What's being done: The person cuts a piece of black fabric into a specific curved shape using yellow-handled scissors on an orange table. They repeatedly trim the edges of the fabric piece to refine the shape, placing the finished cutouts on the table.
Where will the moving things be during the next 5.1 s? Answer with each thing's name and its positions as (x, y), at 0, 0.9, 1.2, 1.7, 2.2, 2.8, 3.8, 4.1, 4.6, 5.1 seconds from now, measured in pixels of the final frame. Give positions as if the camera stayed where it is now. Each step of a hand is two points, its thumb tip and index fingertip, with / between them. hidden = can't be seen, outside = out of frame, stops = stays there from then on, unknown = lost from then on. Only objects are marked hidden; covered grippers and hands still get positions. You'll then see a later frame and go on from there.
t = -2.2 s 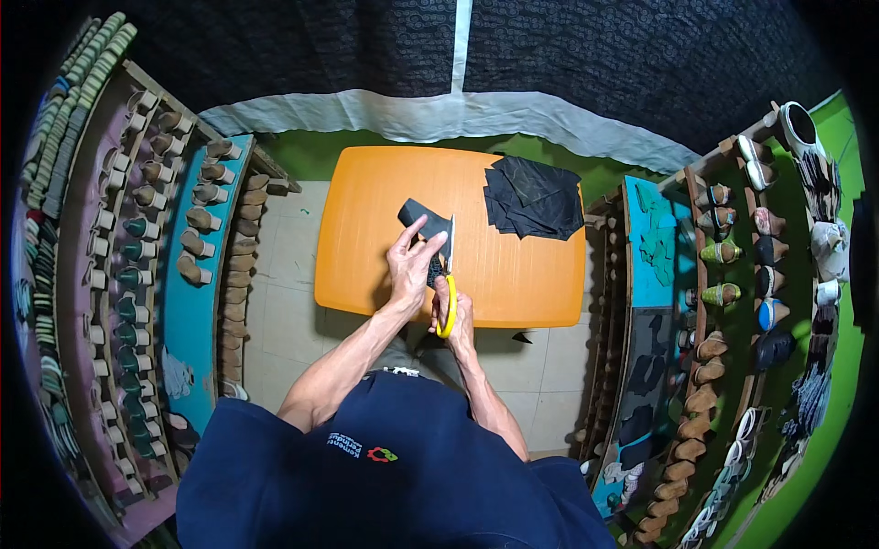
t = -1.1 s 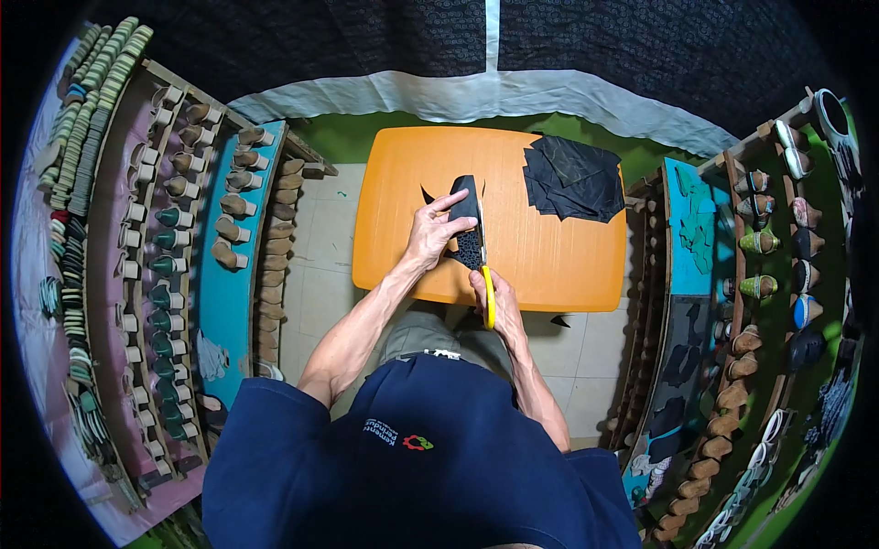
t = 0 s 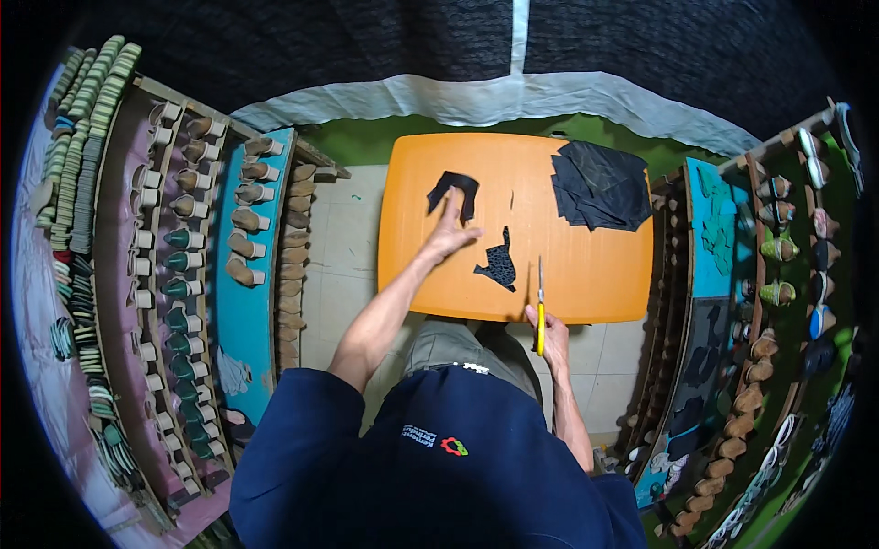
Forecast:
yellow-handled scissors: (541, 302) (557, 271) (561, 297) (570, 343) (614, 291) (599, 269) (607, 273) stops
small stack of black fabric cutouts: (700, 364) (700, 364) (700, 364) (700, 364) (700, 364) (700, 364) (694, 358) (701, 358) (655, 370) (556, 324)
left hand: (482, 228)/(454, 188) (432, 194)/(439, 181) (518, 216)/(521, 191) (519, 357)/(532, 352) (593, 198)/(592, 170) (577, 196)/(577, 169) (613, 340)/(622, 306) (616, 360)/(628, 330) (641, 386)/(660, 345) (539, 314)/(535, 284)
right hand: (528, 309)/(535, 332) (553, 288)/(566, 286) (549, 314)/(563, 314) (555, 347)/(563, 357) (599, 305)/(611, 303) (596, 285)/(601, 278) (683, 364)/(681, 376) (693, 364)/(692, 370) (643, 377)/(647, 356) (566, 309)/(564, 276)

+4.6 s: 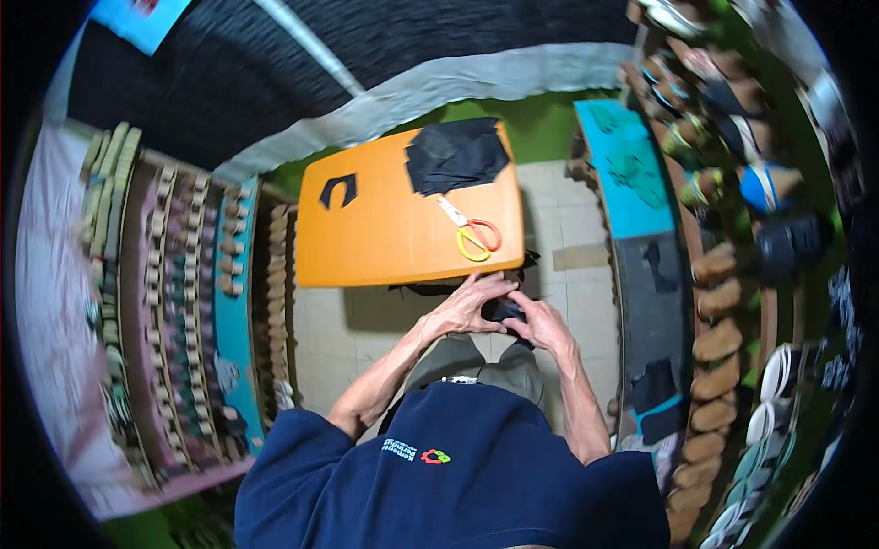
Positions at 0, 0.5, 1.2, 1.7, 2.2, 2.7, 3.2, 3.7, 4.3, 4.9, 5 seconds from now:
small stack of black fabric cutouts: (504, 306) (381, 268) (389, 235) (380, 236) (380, 236) (380, 236) (385, 239) (394, 235) stops
U-shaped black fabric cutout: (657, 266) (657, 266) (657, 266) (650, 256) (485, 238) (341, 262) (321, 253) (321, 241) stops
left hand: (502, 331)/(515, 281) (373, 263)/(376, 243) (385, 258)/(366, 230) (431, 260)/(417, 234) (491, 249)/(490, 248) (354, 268)/(362, 264) (327, 260)/(331, 244) (335, 266)/(330, 244) (337, 251)/(337, 238) (366, 253)/(381, 244) (366, 253)/(381, 244)
right hand: (510, 322)/(511, 298) (386, 253)/(388, 229) (626, 290)/(634, 291) (645, 273)/(653, 278) (488, 262)/(496, 239) (359, 270)/(371, 267) (377, 260)/(383, 241) (381, 269)/(388, 250) (424, 253)/(434, 246) (491, 245)/(501, 231) (493, 247)/(502, 230)

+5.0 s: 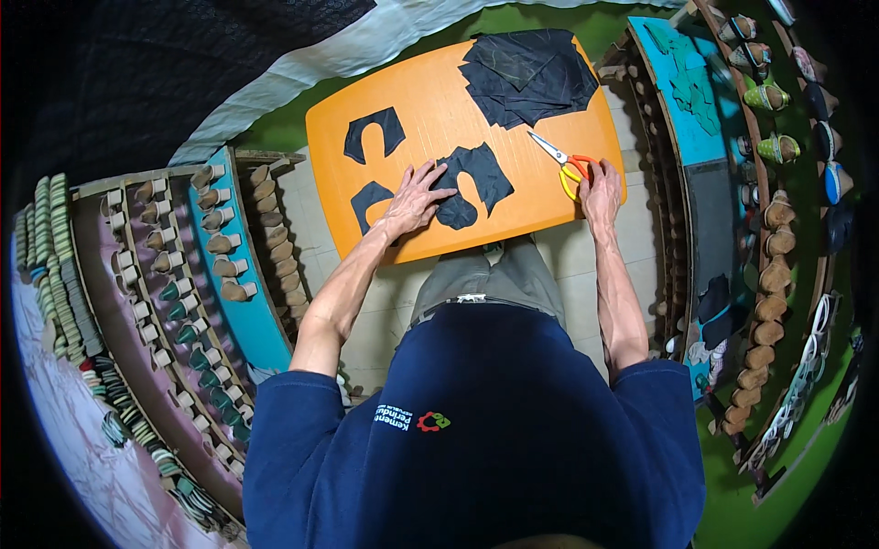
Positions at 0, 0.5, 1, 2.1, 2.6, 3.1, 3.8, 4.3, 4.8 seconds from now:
yellow-handled scissors: (566, 161) (567, 161) (511, 166) (481, 216) (484, 217) (483, 214) (486, 202) (489, 204) (527, 174)
small stack of black fabric cutouts: (470, 178) (473, 180) (458, 207) stops
U-shaped black fabric cutout: hidden hidden (457, 208) (434, 165) (437, 169) (441, 163) (455, 174) (454, 174) (470, 209)
left hand: (434, 207)/(453, 192) (438, 203)/(436, 193) (461, 194)/(448, 172) (437, 174)/(436, 142) (442, 177)/(439, 146) (445, 173)/(439, 140) (457, 180)/(452, 152) (453, 185)/(449, 154) (486, 224)/(469, 154)
right hand: (590, 181)/(597, 162) (576, 188)/(584, 169) (486, 186)/(497, 177) (473, 226)/(486, 238) (474, 228)/(489, 240) (475, 224)/(491, 240) (474, 211)/(483, 227) (477, 214)/(498, 232) (488, 201)/(505, 187)

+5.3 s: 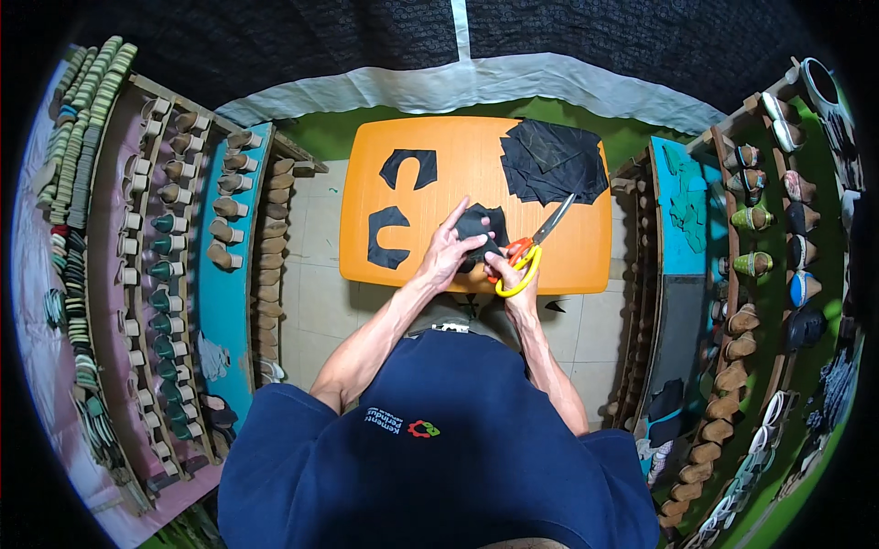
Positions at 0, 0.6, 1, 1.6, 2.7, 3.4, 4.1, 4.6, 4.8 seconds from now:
yellow-handled scissors: (533, 243) (538, 240) (536, 209) (535, 202) (472, 170) (526, 264) (511, 256) (544, 193) (549, 210)
U-shaped black fabric cutout: (474, 239) (459, 220) (472, 221) (470, 220) (409, 155) stops
U-shaped black fabric cutout: hidden hidden hidden hidden hidden hidden (472, 267) (497, 228) (486, 194)
left hand: (482, 239)/(468, 203) (454, 219)/(468, 201) (450, 233)/(460, 215) (441, 246)/(451, 210) (391, 181)/(390, 160) (449, 254)/(444, 230) (461, 269)/(436, 242) (495, 226)/(495, 207) (490, 193)/(495, 185)
right hand: (491, 255)/(508, 248) (498, 248)/(520, 238) (499, 235)/(515, 223) (500, 226)/(516, 216) (469, 187)/(479, 182) (513, 274)/(523, 273) (485, 271)/(498, 268) (519, 212)/(529, 209) (530, 217)/(533, 231)

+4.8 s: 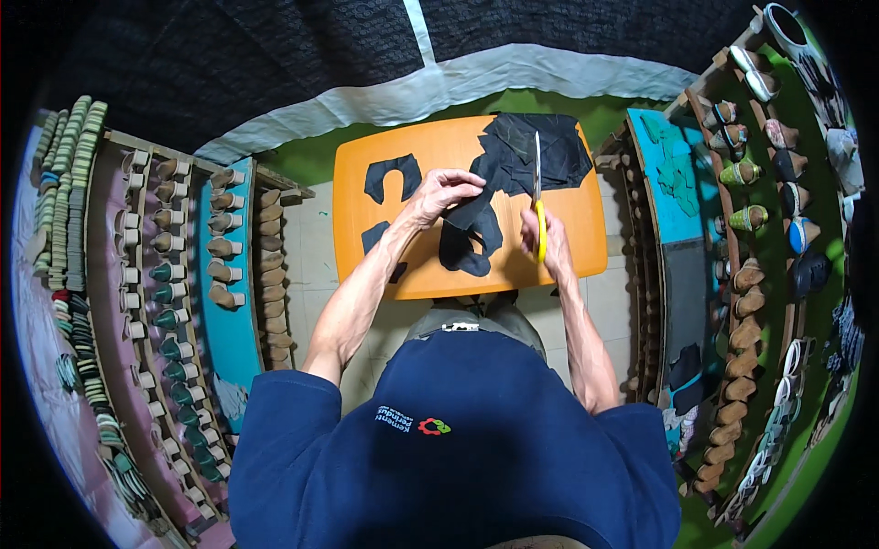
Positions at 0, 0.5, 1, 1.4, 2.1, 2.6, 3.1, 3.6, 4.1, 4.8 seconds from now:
yellow-handled scissors: (538, 202) (497, 250) (495, 248) (497, 247) (499, 247) (498, 240) (498, 241) (534, 226) (533, 226) (506, 257)
U-shaped black fabric cutout: (474, 196) (468, 210) (467, 212) (467, 213) (472, 211) (473, 216) (470, 217) (484, 219) (481, 215) (481, 196)
left hand: (477, 195)/(481, 186) (467, 213)/(471, 205) (468, 216)/(471, 208) (468, 215)/(472, 206) (473, 213)/(477, 202) (475, 217)/(478, 201) (468, 217)/(473, 199) (482, 237)/(484, 191) (487, 221)/(480, 188) (489, 205)/(484, 172)
right hand: (521, 212)/(526, 225) (490, 258)/(497, 273) (487, 258)/(494, 270) (487, 258)/(499, 272) (488, 253)/(495, 272) (487, 245)/(488, 264) (489, 248)/(498, 270) (493, 239)/(509, 236) (494, 236)/(511, 233) (495, 262)/(496, 273)

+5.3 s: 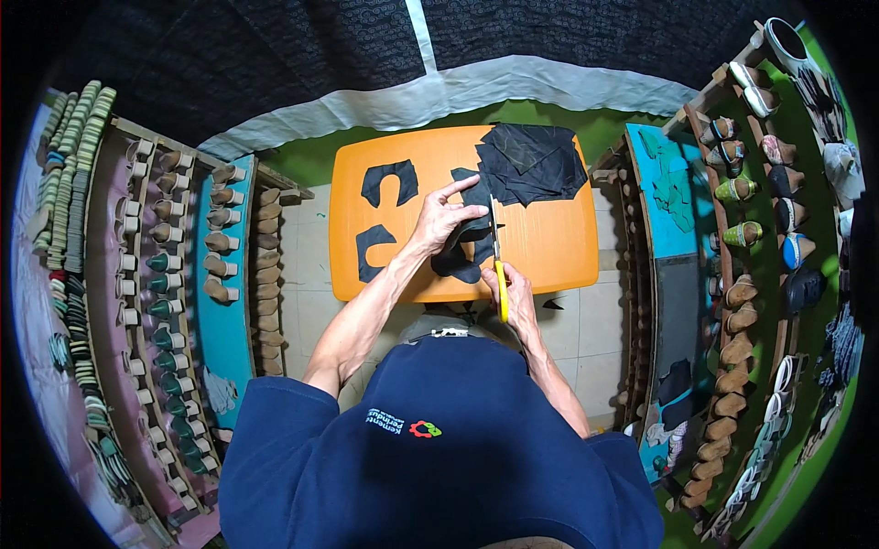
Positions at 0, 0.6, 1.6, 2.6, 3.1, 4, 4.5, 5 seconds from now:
yellow-handled scissors: (497, 261) (496, 257) (520, 249) (515, 252) (502, 251) (530, 179) (501, 241) (502, 243)
U-shaped black fabric cutout: (475, 203) (477, 209) (494, 235) (465, 197) (463, 179) (474, 202) stops
left hand: (481, 213)/(478, 178) (485, 222)/(481, 187) (493, 220)/(464, 184) (467, 209)/(459, 189) (453, 199)/(452, 175) (480, 216)/(464, 158) (487, 200)/(487, 170) (491, 208)/(491, 177)
right hand: (479, 271)/(490, 280) (478, 268)/(490, 278) (485, 260)/(497, 253) (501, 256)/(497, 268) (485, 254)/(481, 265) (506, 194)/(511, 204) (485, 248)/(484, 260) (483, 252)/(486, 261)

